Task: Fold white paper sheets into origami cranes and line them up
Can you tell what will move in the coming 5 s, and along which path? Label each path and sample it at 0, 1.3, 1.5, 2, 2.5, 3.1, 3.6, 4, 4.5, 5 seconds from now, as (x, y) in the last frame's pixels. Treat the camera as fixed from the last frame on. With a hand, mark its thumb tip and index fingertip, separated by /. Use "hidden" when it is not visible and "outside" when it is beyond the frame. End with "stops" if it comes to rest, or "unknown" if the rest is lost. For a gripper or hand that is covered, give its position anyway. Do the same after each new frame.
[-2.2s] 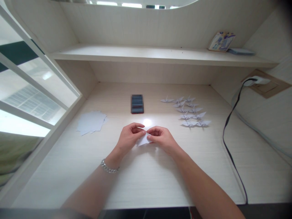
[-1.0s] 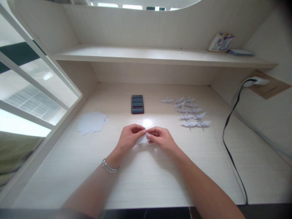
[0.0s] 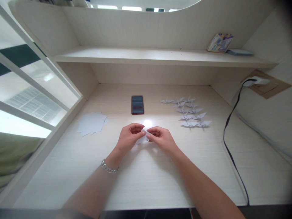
white paper sheet being folded: (145, 136) (146, 133) (146, 133) (145, 132) (146, 133) (146, 133) (144, 131) stops
right hand: (148, 136)/(147, 132) (150, 133)/(149, 131) (150, 133)/(149, 131) (148, 136)/(147, 134) (148, 136)/(147, 134) (148, 135)/(147, 134) (148, 135)/(147, 133) (149, 134)/(148, 132) (149, 134)/(148, 131) (152, 130)/(150, 130)

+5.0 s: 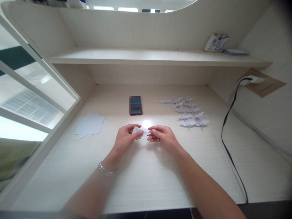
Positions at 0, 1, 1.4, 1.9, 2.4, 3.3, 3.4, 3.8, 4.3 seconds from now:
left hand: (144, 132)/(142, 127) (145, 133)/(143, 129) (145, 135)/(144, 130) (145, 135)/(144, 130) (147, 136)/(146, 132) stops
right hand: (150, 130)/(148, 130) (150, 131)/(148, 131) (147, 136)/(147, 135) (147, 137)/(146, 137) stops

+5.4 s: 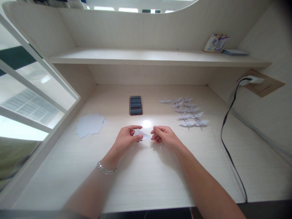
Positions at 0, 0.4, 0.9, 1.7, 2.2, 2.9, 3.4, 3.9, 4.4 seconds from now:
white paper sheet being folded: (145, 133) (145, 133) (144, 135) (146, 134) (148, 137) (148, 138) (148, 137) (144, 133) (145, 137)
left hand: (144, 136)/(143, 128) (144, 136)/(143, 128) (146, 138)/(146, 130) (148, 137)/(146, 130) (149, 139)/(147, 130) (150, 141)/(149, 130) (149, 139)/(148, 129) (146, 135)/(143, 127) (143, 130)/(143, 132)
right hand: (153, 128)/(151, 136) (153, 128)/(152, 137) (150, 134)/(151, 139) (151, 132)/(152, 138) (150, 133)/(149, 136) (150, 133)/(149, 136) (151, 133)/(149, 136) stops

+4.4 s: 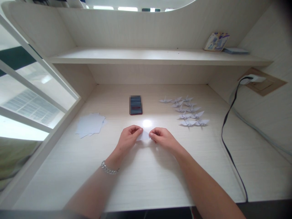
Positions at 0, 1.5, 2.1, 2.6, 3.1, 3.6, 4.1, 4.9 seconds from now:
white paper sheet being folded: (145, 136) (148, 141) (139, 130) (143, 134) (151, 138) (148, 140) (146, 138) (145, 139)
left hand: (143, 130)/(142, 132) (147, 133)/(148, 136) (135, 124)/(135, 125) (141, 129)/(141, 131) (143, 137)/(148, 131) (146, 137)/(148, 134) (146, 135)/(146, 129) (147, 134)/(145, 129)
right hand: (151, 135)/(151, 139) (150, 135)/(150, 139) (154, 133)/(154, 135) (152, 130)/(151, 132) (154, 130)/(154, 133) (151, 130)/(150, 132) (148, 134)/(148, 136) (147, 137)/(148, 138)

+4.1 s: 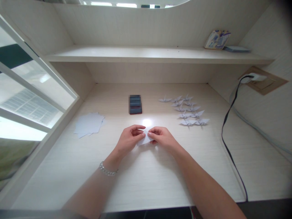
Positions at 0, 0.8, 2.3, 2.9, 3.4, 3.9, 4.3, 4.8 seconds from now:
right hand: (148, 134)/(148, 136) (147, 137)/(148, 137) (146, 139)/(147, 138) (146, 140)/(146, 135) (145, 139)/(147, 134) (145, 139)/(147, 133) (145, 139)/(147, 134) (146, 142)/(147, 135)

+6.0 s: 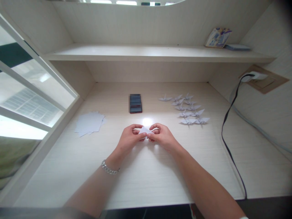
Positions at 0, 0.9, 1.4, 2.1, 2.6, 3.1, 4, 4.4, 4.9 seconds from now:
white paper sheet being folded: (146, 131) (143, 129) (143, 130) (143, 130) (144, 131) (144, 132) (147, 135) (149, 137) (147, 135)
left hand: (147, 133)/(144, 128) (145, 132)/(140, 125) (144, 131)/(139, 124) (145, 132)/(140, 125) (147, 134)/(142, 127) (147, 135)/(143, 128) (149, 139)/(146, 130) (149, 140)/(147, 132) (148, 138)/(144, 129)
right hand: (147, 136)/(150, 131) (148, 131)/(148, 137) (153, 125)/(151, 136) (149, 131)/(149, 135) (147, 132)/(147, 135) (147, 133)/(149, 136) (149, 132)/(150, 136) stops

